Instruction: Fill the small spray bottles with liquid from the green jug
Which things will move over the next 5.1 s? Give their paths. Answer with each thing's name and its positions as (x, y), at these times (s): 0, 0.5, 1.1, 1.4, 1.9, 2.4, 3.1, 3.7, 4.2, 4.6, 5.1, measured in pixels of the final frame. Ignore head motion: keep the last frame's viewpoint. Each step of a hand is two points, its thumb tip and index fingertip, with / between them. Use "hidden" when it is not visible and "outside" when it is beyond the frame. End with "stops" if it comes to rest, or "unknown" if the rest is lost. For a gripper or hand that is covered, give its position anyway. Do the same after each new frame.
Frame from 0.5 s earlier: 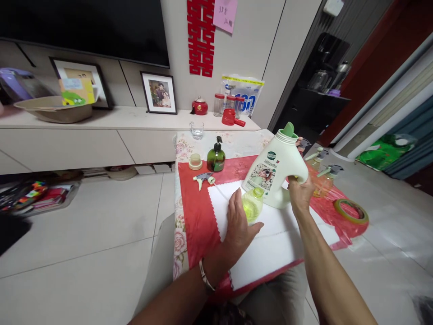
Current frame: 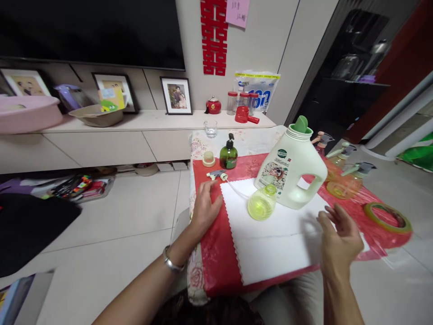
grey and green trigger spray head: (216, 175) (218, 174) (207, 164) (218, 142) (259, 137) (279, 179) (266, 180) (270, 179) (270, 180) stops
left hand: (219, 195)/(218, 181) (215, 178)/(214, 170) (206, 169)/(205, 158) (215, 150)/(213, 131) (249, 140)/(260, 120) (268, 176)/(283, 167) (251, 191)/(244, 180) (266, 194)/(265, 185) (264, 190)/(263, 186) stops
right hand: (318, 210)/(334, 203) (298, 217)/(303, 212) (296, 219)/(299, 214) (294, 218)/(298, 214) (295, 219)/(297, 214) (286, 207)/(284, 196) (274, 188)/(268, 180) (273, 190)/(271, 181) (271, 192)/(268, 185) stops

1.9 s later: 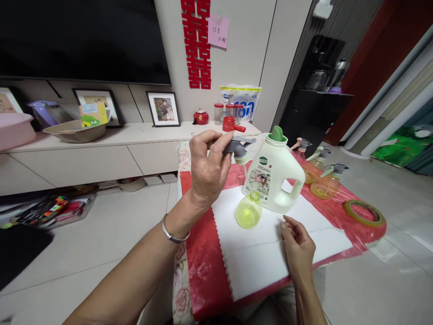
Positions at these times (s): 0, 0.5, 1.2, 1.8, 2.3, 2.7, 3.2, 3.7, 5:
grey and green trigger spray head: (236, 148) (260, 186) (251, 187) (254, 186) (254, 187) (256, 187) (257, 187) (259, 189) (255, 190)
left hand: (227, 151)/(235, 132) (250, 183)/(262, 174) (237, 199)/(230, 188) (251, 201)/(251, 192) (250, 197)/(249, 193) stops
right hand: (282, 224)/(285, 218) (270, 213)/(270, 201) (257, 194)/(253, 187) (257, 197)/(256, 187) (256, 199)/(254, 191) (258, 201)/(254, 190) (257, 202)/(256, 191) (252, 202)/(254, 191) (253, 202)/(255, 190)

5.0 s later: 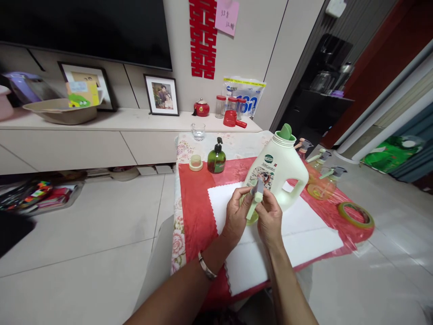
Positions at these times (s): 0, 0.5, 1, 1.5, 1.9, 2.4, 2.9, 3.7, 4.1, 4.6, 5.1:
clear yellow spray bottle: (252, 214) (252, 213) (253, 213) (251, 213) (252, 212) (251, 208) (273, 210) (290, 221) (344, 209) (335, 205) (333, 203)
grey and green trigger spray head: (258, 189) (254, 190) (256, 186) (258, 185) (259, 185) (261, 183) (307, 180) (328, 206) (378, 191) (356, 188) (356, 185)
left hand: (252, 195)/(253, 190) (253, 195)/(252, 192) (249, 192)/(251, 188) (248, 194)/(251, 189) (247, 195)/(252, 190) (239, 195)/(243, 191) (257, 204)/(267, 202) (276, 230)/(271, 209) (274, 226)/(274, 216) (271, 221)/(272, 216) (268, 216)/(267, 210)
right hand: (256, 200)/(257, 188) (255, 200)/(256, 190) (254, 200)/(256, 190) (250, 200)/(256, 189) (252, 198)/(255, 189) (243, 206)/(254, 194) (279, 216)/(283, 190) (290, 223)/(305, 208) (336, 206)/(358, 199) (330, 202)/(356, 194) (332, 215)/(348, 209)

